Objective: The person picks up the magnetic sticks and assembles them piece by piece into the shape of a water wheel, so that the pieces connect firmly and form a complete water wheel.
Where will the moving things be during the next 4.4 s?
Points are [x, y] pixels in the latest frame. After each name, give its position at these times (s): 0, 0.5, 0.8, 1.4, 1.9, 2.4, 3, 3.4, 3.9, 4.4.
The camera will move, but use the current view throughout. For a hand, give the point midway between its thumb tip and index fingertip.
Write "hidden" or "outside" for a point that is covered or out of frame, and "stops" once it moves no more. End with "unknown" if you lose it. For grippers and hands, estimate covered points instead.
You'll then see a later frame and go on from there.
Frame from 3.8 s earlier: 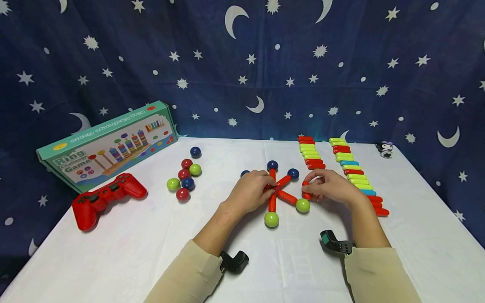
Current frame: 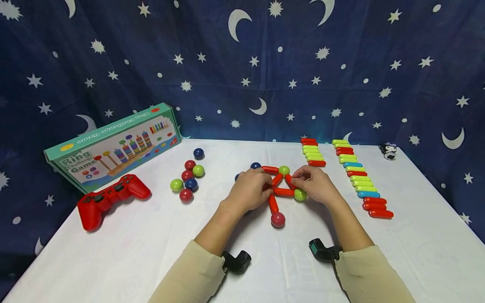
red magnetic stick: [291, 182] [291, 182] [289, 180] [268, 169] [263, 168] [267, 171] [266, 171] [258, 169] hidden hidden
red magnetic stick: [317, 163] [316, 163] [320, 173] [302, 178] [290, 185] [289, 184] [289, 184] [282, 176] [267, 170] [266, 170]
lime green magnetic stick: [315, 158] [315, 158] [315, 158] [315, 158] [315, 158] [315, 158] [315, 158] [315, 162] [314, 166] [306, 170]
right hand: [296, 179] [318, 168] [318, 173] [303, 175] [291, 181] [291, 180] [310, 165] [315, 165] [317, 168] [306, 168]

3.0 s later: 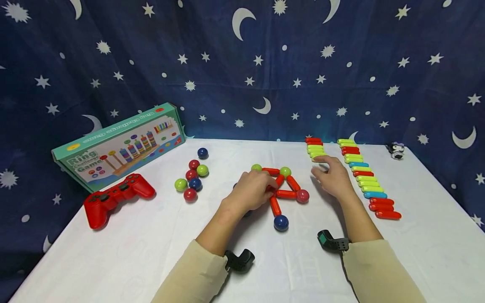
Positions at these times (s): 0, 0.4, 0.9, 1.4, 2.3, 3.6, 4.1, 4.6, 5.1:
red magnetic stick: hidden hidden hidden hidden hidden [256, 217] [262, 217] [269, 215] [269, 215]
red magnetic stick: [293, 183] [286, 176] [271, 170] [270, 170] [270, 169] hidden hidden hidden hidden
lime green magnetic stick: [318, 159] [320, 161] [319, 165] [311, 169] [292, 184] [285, 178] [271, 171] [266, 169] [267, 169]
lime green magnetic stick: [318, 154] [318, 154] [318, 154] [318, 154] [318, 154] [318, 154] [315, 161] [300, 171] [294, 183]
right hand: [314, 165] [320, 165] [322, 168] [311, 168] [294, 182] [312, 162] [319, 162] [302, 170] [293, 182]

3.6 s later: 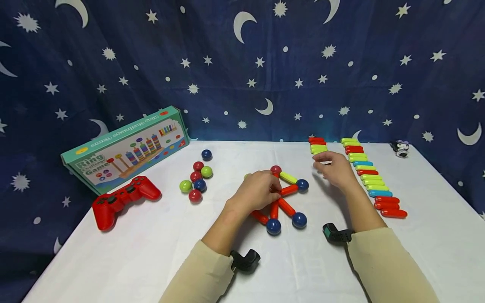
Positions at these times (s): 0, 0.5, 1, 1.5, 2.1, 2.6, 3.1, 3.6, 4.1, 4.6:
magnetic stick-and-ball wheel assembly: [278, 197] [275, 193] [275, 191] [276, 191] [275, 190] stops
red magnetic stick: [260, 217] [266, 217] [273, 215] [273, 214] [275, 215] [275, 215] [282, 214] [290, 206] stops
lime green magnetic stick: [288, 178] [274, 171] [270, 169] [270, 169] [269, 169] [269, 168] [267, 168] hidden hidden hidden
lime green magnetic stick: [318, 155] [318, 160] [303, 170] [297, 182] [291, 177] [291, 177] [286, 174] [274, 169] stops
lime green magnetic stick: [319, 150] [319, 150] [319, 150] [319, 150] [319, 150] [317, 150] [316, 158] [306, 169] [298, 180] [296, 182]
left hand: [282, 195] [279, 190] [277, 189] stops
right hand: [315, 162] [323, 161] [305, 170] [297, 182] [293, 174] [321, 156] [320, 161] [305, 167] [297, 179] [297, 182]

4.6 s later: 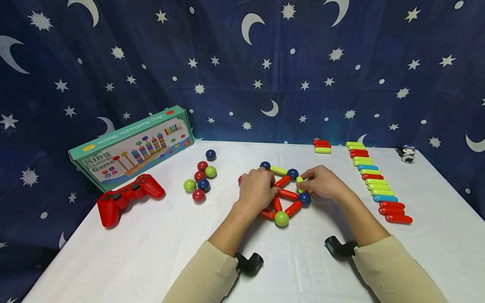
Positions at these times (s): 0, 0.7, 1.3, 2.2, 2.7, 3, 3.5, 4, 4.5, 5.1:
red magnetic stick: [293, 209] [294, 208] [294, 209] [282, 211] [279, 211] [278, 212] [275, 212] [267, 206] stops
red magnetic stick: [268, 215] [267, 214] [267, 214] [257, 209] hidden hidden hidden hidden hidden hidden
lime green magnetic stick: hidden hidden hidden [263, 167] [264, 167] [265, 167] [266, 167] [274, 165] [281, 166] [281, 166]
lime green magnetic stick: [279, 171] [279, 170] [279, 170] [285, 172] [285, 172] [285, 173] [289, 175] [293, 176] [297, 181] [298, 181]
lime green magnetic stick: [300, 184] [301, 185] [300, 184] [298, 192] [297, 193] [296, 194] [296, 197] [292, 199] stops
left hand: [278, 190] [278, 189] [278, 189] [273, 187] [273, 186] [273, 186] [273, 185] [272, 182] stops
right hand: [301, 184] [300, 185] [299, 185] [301, 182] [282, 164] [283, 165] [285, 166] [293, 171] [318, 158] [323, 157]

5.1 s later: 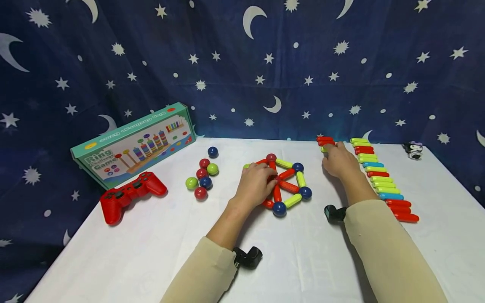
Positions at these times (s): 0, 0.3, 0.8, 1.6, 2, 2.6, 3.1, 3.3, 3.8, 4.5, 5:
red magnetic stick: [268, 204] [269, 205] [278, 206] stops
red magnetic stick: [261, 162] [261, 163] hidden hidden [255, 171] [255, 171] [255, 171] [255, 171] hidden hidden hidden
lime green magnetic stick: [284, 163] [283, 163] [276, 162] [271, 163] [272, 162] [272, 162] [272, 162] [272, 162] hidden hidden hidden
lime green magnetic stick: [293, 200] [295, 200] [302, 195] stops
lime green magnetic stick: [324, 149] [326, 151] [323, 156] [277, 170] [274, 171] [276, 171] [277, 172] stops
lime green magnetic ball: [213, 169] [213, 169] [213, 169] [213, 169] [213, 169] [214, 169] [222, 165] [245, 156] [277, 163] stops
left hand: [278, 179] [279, 180] [280, 181] [269, 176] [257, 168] [214, 166] [224, 164] [247, 157] [278, 163] [280, 162] [283, 162]
right hand: [327, 154] [329, 157] [321, 158] [278, 171] [276, 173] [277, 174] [277, 174] [278, 174] [279, 176] [286, 171] [322, 152]

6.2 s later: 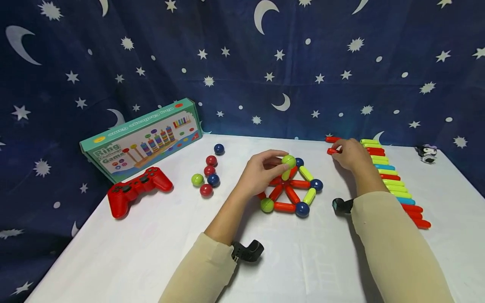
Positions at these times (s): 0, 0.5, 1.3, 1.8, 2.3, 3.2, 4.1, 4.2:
red magnetic stick: [333, 151] [316, 151] [308, 164] stops
red magnetic stick: [333, 140] hidden hidden [332, 140] [332, 146] [330, 155] [321, 176] [321, 176]
right hand: [336, 154] [315, 154] [318, 149] [335, 146] [334, 149] [329, 153] [319, 178] [320, 178]

